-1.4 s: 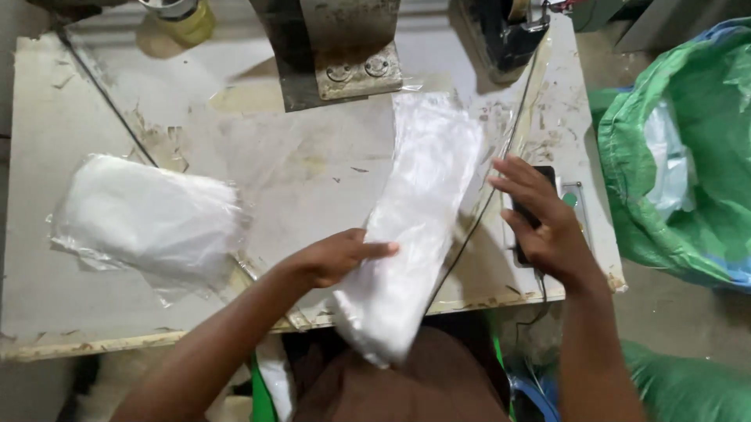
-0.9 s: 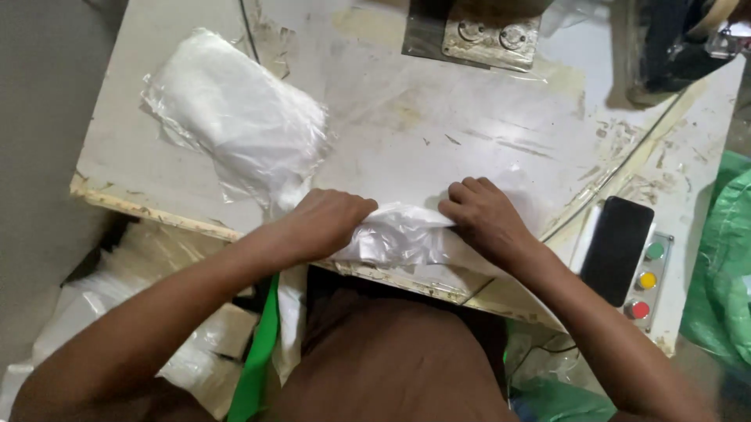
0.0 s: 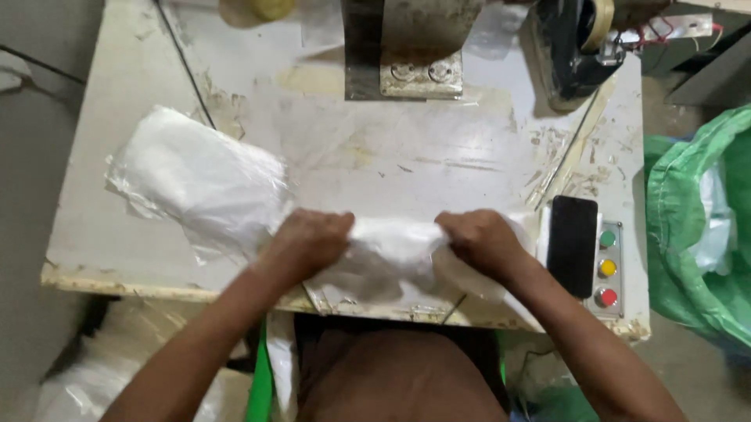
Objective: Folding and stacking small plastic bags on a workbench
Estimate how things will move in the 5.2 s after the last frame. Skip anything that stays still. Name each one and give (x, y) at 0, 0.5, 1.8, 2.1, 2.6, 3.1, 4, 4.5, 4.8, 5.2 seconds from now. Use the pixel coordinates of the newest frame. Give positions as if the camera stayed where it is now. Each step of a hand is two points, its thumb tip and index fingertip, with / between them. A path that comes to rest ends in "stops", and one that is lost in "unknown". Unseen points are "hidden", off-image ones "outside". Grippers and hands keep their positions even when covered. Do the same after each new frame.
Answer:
bundle of clear plastic bags: (346, 252) (352, 256) (304, 193) (313, 196) (382, 201) (416, 196) (392, 353) (420, 280) (399, 259) (441, 252)
stack of clear plastic bags: (458, 256) (460, 262) (465, 208) (477, 179) stops
left hand: (343, 237)/(347, 232) (344, 239)/(343, 233) (278, 188)/(267, 192) (288, 233)/(287, 225) (362, 191)/(362, 205) (401, 238)/(384, 227) (345, 349)/(371, 350) (381, 287)/(368, 246) (370, 255)/(375, 233) (249, 231)/(238, 222)
right hand: (444, 235)/(442, 233) (454, 235)/(448, 231) (486, 189)/(493, 185) (485, 161)/(523, 156) (418, 226)/(390, 184) (413, 229)/(421, 217) (416, 366)/(381, 347) (422, 293)/(421, 284) (410, 295)/(421, 242) (438, 256)/(440, 245)

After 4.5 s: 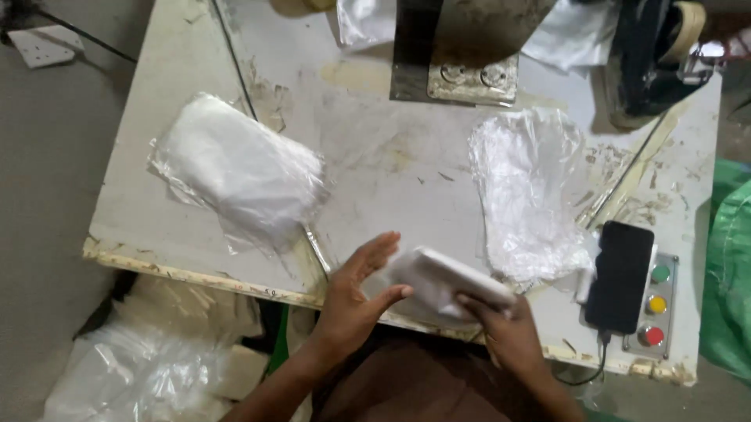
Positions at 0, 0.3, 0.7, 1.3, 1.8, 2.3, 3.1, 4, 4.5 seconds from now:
bundle of clear plastic bags: (452, 285) (436, 265) (477, 258) (424, 258) (433, 226) (417, 255) (414, 251) (428, 298) (433, 315)
single clear plastic bag: hidden hidden (273, 224) (369, 258) hidden hidden hidden hidden hidden
left hand: (415, 291)/(404, 246) (408, 258)/(414, 235) (283, 216)/(272, 206) (379, 272)/(385, 261) (436, 268)/(442, 234) (459, 308)/(462, 281) (411, 267)/(405, 224) (416, 279)/(415, 268) (433, 286)/(432, 268)
right hand: (453, 299)/(452, 289) (445, 304)/(459, 247) (474, 262)/(476, 250) (429, 271)/(426, 256) (436, 248)/(445, 224) (448, 265)/(442, 267) (397, 297)/(406, 240) (432, 278)/(430, 268) (442, 285)/(443, 281)

